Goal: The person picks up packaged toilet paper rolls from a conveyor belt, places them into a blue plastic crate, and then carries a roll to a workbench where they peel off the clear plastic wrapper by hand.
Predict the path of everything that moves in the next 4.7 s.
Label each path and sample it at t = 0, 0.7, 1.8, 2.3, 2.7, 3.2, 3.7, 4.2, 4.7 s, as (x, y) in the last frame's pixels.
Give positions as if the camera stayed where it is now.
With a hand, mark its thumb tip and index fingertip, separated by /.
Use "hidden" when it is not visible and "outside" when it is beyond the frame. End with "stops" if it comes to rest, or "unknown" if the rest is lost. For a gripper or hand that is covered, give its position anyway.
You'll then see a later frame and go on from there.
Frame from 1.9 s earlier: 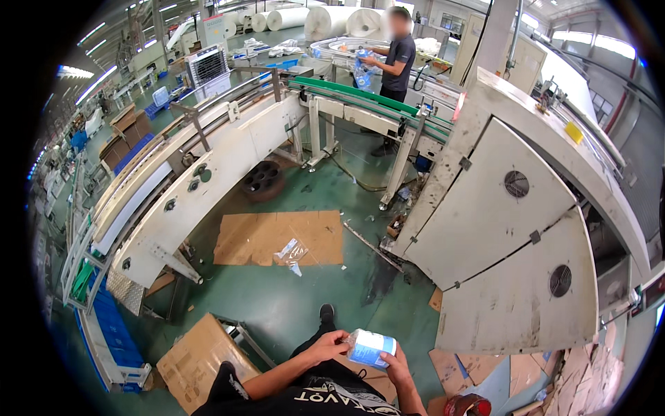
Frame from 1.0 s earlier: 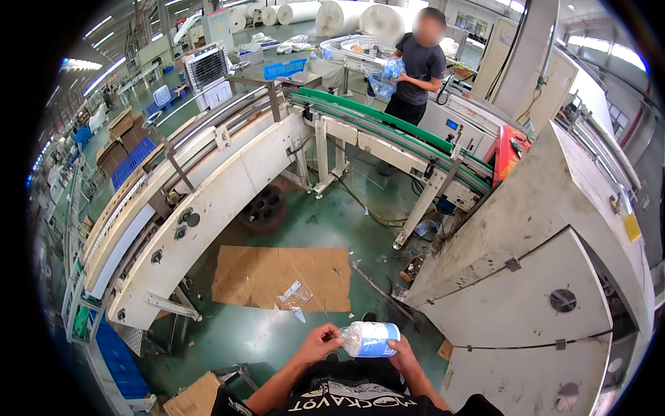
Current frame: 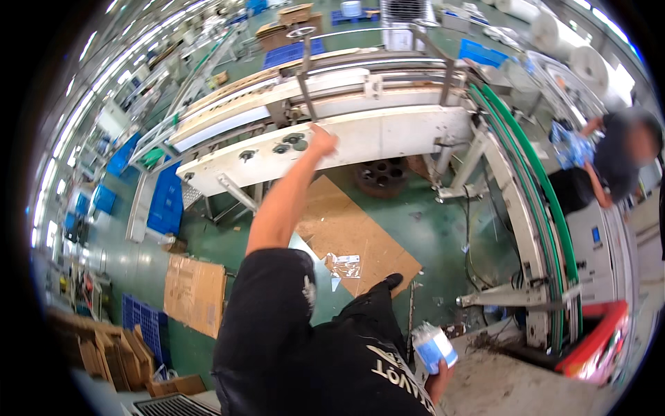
white toilet paper roll: (435, 349) (454, 287) (441, 320) (446, 328) (413, 360) (351, 397) outside outside outside
blue and clear plastic wrapper: (434, 348) (453, 285) (442, 319) (446, 328) (414, 358) (352, 397) outside outside outside
left hand: (333, 138)/(312, 127) (386, 213)/(387, 217) (442, 300)/(442, 300) (442, 307)/(438, 306) (427, 334)/(426, 336) (375, 384)/(379, 388) outside outside outside
right hand: (444, 362)/(448, 350) (461, 293)/(465, 290) (454, 333)/(447, 320) (450, 343)/(456, 333) (406, 372)/(415, 372) (335, 405)/(351, 409) outside outside outside

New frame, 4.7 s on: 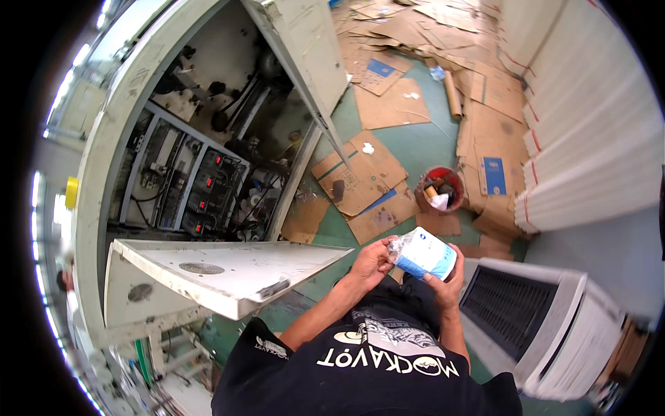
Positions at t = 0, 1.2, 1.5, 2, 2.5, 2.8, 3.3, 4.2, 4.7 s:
white toilet paper roll: (426, 256) (433, 41) (408, 7) outside outside outside outside outside outside
blue and clear plastic wrapper: (424, 256) (432, 41) (407, 8) outside outside outside outside outside outside
left hand: (389, 255)/(396, 239) (412, 33)/(413, 36) (387, 9)/(391, 10) outside outside outside outside outside outside
right hand: (427, 276)/(449, 245) (439, 39)/(445, 44) (416, 5)/(413, 8) outside outside outside outside outside outside

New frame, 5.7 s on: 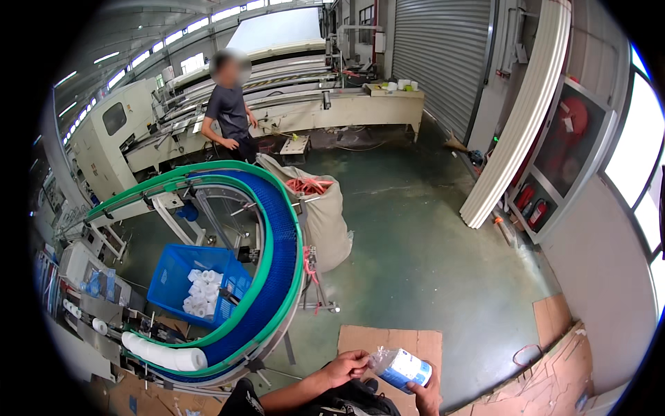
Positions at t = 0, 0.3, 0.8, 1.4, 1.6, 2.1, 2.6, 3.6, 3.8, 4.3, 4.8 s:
white toilet paper roll: (406, 371) (422, 315) (426, 214) (398, 143) (395, 128) (377, 99) (369, 93) (389, 87) (390, 78) (389, 75) (394, 75)
blue and clear plastic wrapper: (403, 370) (420, 299) (418, 187) (397, 113) (394, 104) (375, 79) (373, 73) (385, 65) (388, 63) (388, 64) (397, 63)
left hand: (369, 358)/(371, 361) (391, 312)/(396, 314) (397, 211)/(401, 211) (379, 140)/(378, 142) (374, 122)/(373, 126) (382, 103)/(373, 96) (374, 97)/(366, 90) (392, 87)/(390, 86) (390, 77)/(390, 78) (387, 73)/(387, 77) (391, 71)/(393, 77)
right hand: (411, 383)/(421, 362) (428, 324)/(433, 305) (430, 217)/(436, 210) (407, 145)/(402, 139) (406, 125)/(398, 128) (387, 93)/(386, 90) (373, 90)/(373, 89) (385, 74)/(384, 73) (393, 74)/(392, 74) (393, 73)/(392, 75) (399, 73)/(398, 74)

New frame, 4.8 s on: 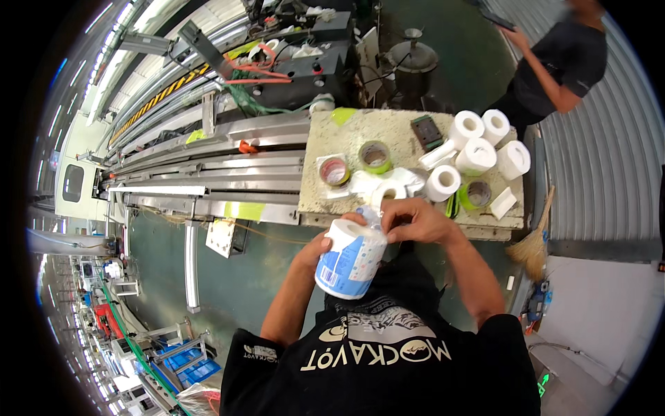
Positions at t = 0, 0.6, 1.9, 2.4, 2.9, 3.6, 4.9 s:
white toilet paper roll: (350, 259) (408, 270) (363, 205) (332, 237) (331, 243) (412, 208) (412, 196)
blue and clear plastic wrapper: (350, 263) (408, 270) (481, 271) (409, 164) stops
left hand: (327, 240)/(360, 221) (383, 258)/(391, 242) (331, 194)/(344, 185) (301, 234)/(315, 224) (301, 238)/(312, 229) (402, 216)/(375, 169) (416, 224)/(385, 142)
right hand: (388, 243)/(388, 234) (428, 240)/(436, 240) (491, 229)/(496, 237) (420, 146)/(414, 141) (404, 154)/(409, 134) (421, 239)/(427, 196) (416, 233)/(417, 174)

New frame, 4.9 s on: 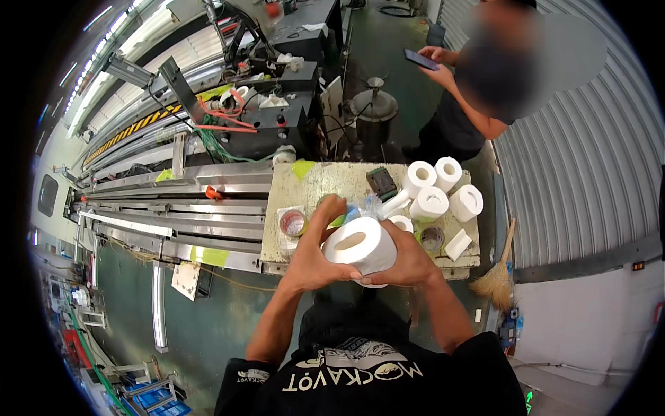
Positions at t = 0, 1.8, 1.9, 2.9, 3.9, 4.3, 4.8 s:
white toilet paper roll: (361, 250) (410, 195) (403, 201) (451, 215) (443, 216) (425, 206) (437, 214)
left hand: (363, 275)/(336, 201) (362, 232)/(340, 178) (364, 233)/(350, 190) (446, 228)/(422, 214) (448, 227)/(428, 215) (428, 214)/(412, 207) (436, 219)/(425, 213)
right hand: (366, 282)/(367, 228) (435, 202)/(422, 186) (432, 209)/(416, 190) (475, 202)/(447, 191) (468, 204)/(444, 198) (449, 195)/(429, 193) (454, 199)/(435, 201)

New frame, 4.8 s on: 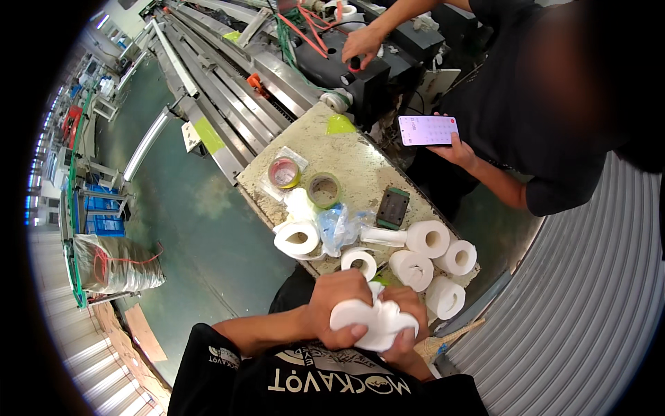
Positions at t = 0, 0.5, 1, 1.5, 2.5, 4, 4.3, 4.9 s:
white toilet paper roll: (374, 321) (364, 330) (349, 345) (352, 333) (359, 326) (370, 309) (368, 312) (375, 307)
left hand: (365, 328)/(368, 306) (355, 369)/(378, 293) (348, 380)/(350, 299) (352, 367)/(357, 302) (362, 348)/(379, 318) (369, 316)/(361, 284) (369, 318)/(361, 284) (373, 325)/(366, 276)
right hand: (404, 328)/(392, 304) (401, 323)/(380, 305) (383, 332)/(371, 283) (341, 375)/(370, 295) (375, 335)/(376, 284) (386, 313)/(384, 275) (385, 314)/(387, 279) (388, 316)/(401, 278)

